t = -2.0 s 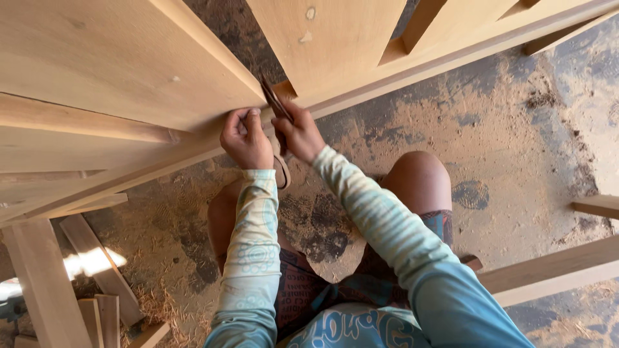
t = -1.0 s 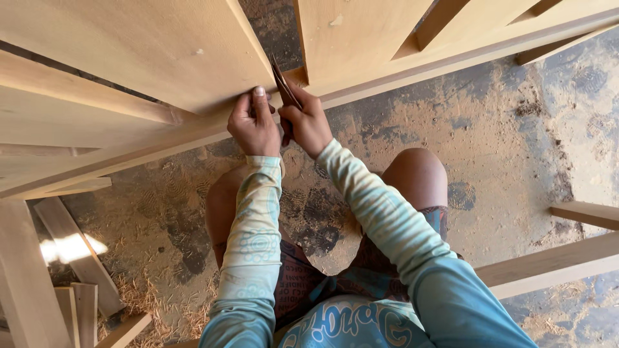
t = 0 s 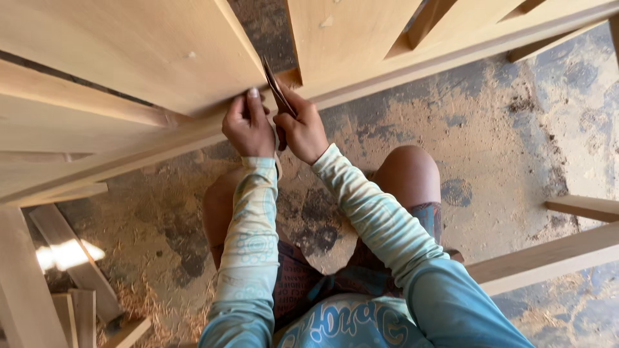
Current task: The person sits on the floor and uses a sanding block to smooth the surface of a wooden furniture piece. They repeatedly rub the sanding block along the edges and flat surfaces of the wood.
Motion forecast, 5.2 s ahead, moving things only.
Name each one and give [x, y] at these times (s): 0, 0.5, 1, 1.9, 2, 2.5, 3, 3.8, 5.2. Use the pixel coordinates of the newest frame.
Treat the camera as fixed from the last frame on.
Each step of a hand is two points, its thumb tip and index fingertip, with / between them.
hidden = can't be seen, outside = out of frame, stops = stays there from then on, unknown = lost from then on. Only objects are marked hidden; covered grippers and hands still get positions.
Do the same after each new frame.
folded brown sandpaper: [277, 90] [282, 86] [278, 78] [279, 81] [278, 77] [278, 92] [284, 91] [294, 118] [282, 75]
left hand: [253, 87]/[259, 88] [250, 87]/[257, 91] [253, 88]/[260, 93] [253, 90]/[261, 93] [254, 90]/[261, 95] [252, 89]/[261, 93] [254, 86]/[263, 98] [282, 103]/[284, 113] [272, 99]/[270, 99]
right hand: [283, 114]/[278, 82] [283, 108]/[287, 68] [280, 106]/[279, 74] [276, 109]/[273, 77] [278, 108]/[277, 73] [278, 111]/[273, 77] [289, 109]/[281, 79] [287, 151]/[288, 98] [285, 114]/[278, 76]

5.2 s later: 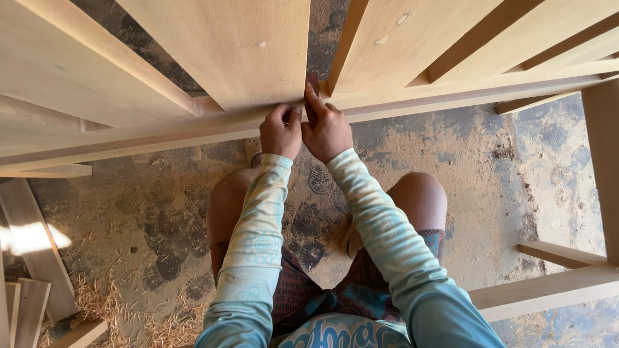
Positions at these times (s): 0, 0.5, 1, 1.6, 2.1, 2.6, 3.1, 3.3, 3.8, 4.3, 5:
folded brown sandpaper: [312, 89] [307, 97] [309, 91] [304, 81] [308, 100] [306, 82] [309, 88] [310, 91] [301, 91] [292, 92] hidden
left hand: [298, 109]/[294, 110] [289, 100]/[288, 109] [301, 92]/[297, 102] [294, 99]/[292, 105] [289, 98]/[286, 107] [287, 100]/[283, 108] [294, 96]/[294, 101] [297, 90]/[295, 99] [299, 104]/[297, 107] [270, 100]/[270, 108] [265, 112]/[266, 108]
right hand: [308, 125]/[309, 89] [304, 117]/[301, 88] [288, 105]/[294, 100] [295, 108]/[296, 87] [311, 118]/[300, 81] [312, 119]/[302, 81] [315, 109]/[302, 93] [301, 106]/[297, 91] [300, 109]/[301, 99] [300, 110]/[285, 79] [298, 106]/[284, 94]

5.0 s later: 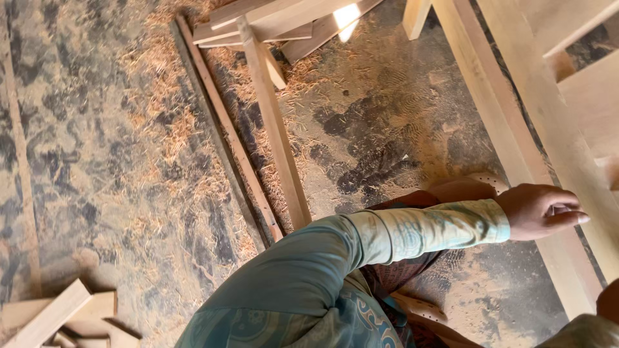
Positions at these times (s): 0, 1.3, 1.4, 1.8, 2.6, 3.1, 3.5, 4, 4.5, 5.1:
folded brown sandpaper: hidden outside outside outside [587, 290] [617, 293] outside outside outside outside
left hand: [579, 226]/[576, 221] [603, 245]/[580, 236] [605, 245]/[576, 237] [591, 241]/[567, 239] [555, 321]/[614, 289] [560, 294]/outside [568, 270]/outside [573, 258]/outside [597, 266]/outside [593, 266]/outside
right hand: [583, 251]/[591, 231] [597, 273]/outside [594, 276]/outside [577, 283]/outside [576, 310]/[594, 294] [595, 309]/[611, 297] [602, 310]/[618, 294] [601, 309]/[602, 286] [612, 324]/[595, 289] [610, 319]/[596, 292]

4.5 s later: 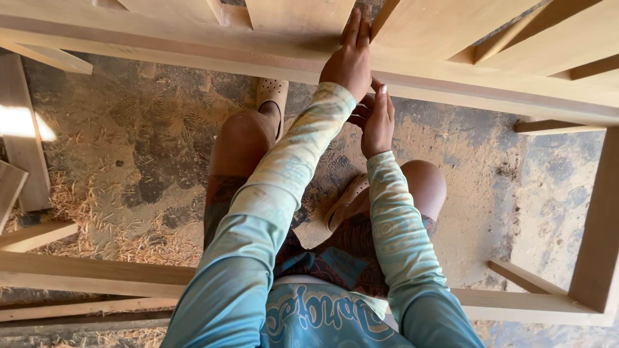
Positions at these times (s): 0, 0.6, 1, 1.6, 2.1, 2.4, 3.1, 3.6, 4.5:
folded brown sandpaper: [361, 15] [369, 12] [354, 14] [355, 25] [356, 30] [354, 26] [349, 27] [354, 41] [350, 21]

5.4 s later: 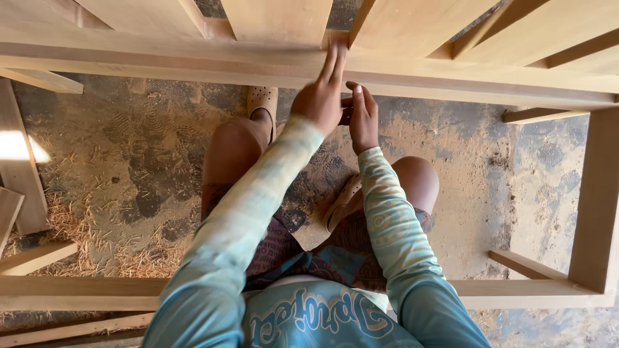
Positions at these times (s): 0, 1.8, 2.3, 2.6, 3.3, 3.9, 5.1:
folded brown sandpaper: [336, 42] [344, 25] [339, 45] [340, 34] [344, 104] [337, 48] [362, 59]
left hand: [320, 98]/[330, 62] [344, 65]/[342, 24] [338, 75]/[342, 32] [337, 84]/[340, 41] [336, 126]/[322, 101] [348, 64]/[334, 34] [370, 73]/[362, 42]
right hand: [360, 85]/[345, 80] [368, 97]/[359, 93] [365, 86]/[350, 81] [359, 88]/[346, 85] [355, 95]/[354, 83] [352, 90]/[345, 80] [378, 85]/[352, 76]

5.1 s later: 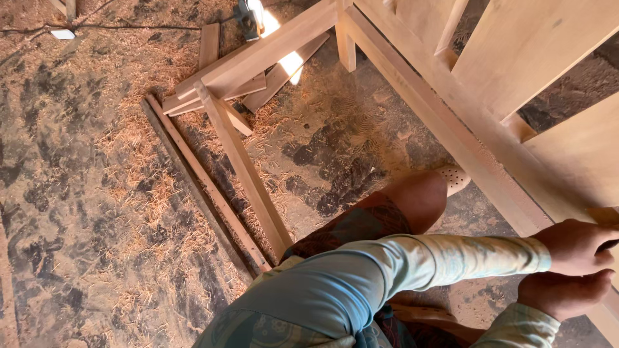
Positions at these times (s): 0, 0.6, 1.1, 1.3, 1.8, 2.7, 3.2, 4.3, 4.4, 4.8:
folded brown sandpaper: [607, 246] [618, 253] [618, 248] [618, 246] [618, 240] [588, 243] [617, 225] [546, 268] [545, 267] [538, 263]
left hand: [603, 262]/outside [612, 266]/outside [611, 268]/[618, 258] [614, 266]/[618, 257] [608, 258]/outside [582, 252]/[618, 229] [591, 244]/[614, 222] [548, 258]/[543, 251] [558, 253]/[566, 241] [571, 242]/[595, 216]
right hand: [606, 278]/[586, 248] [614, 279]/[598, 241] [609, 276]/[587, 252] [610, 272]/[592, 244] [607, 270]/[591, 238] [598, 279]/[578, 251] [596, 277]/[575, 249] [572, 274]/[562, 272] stops

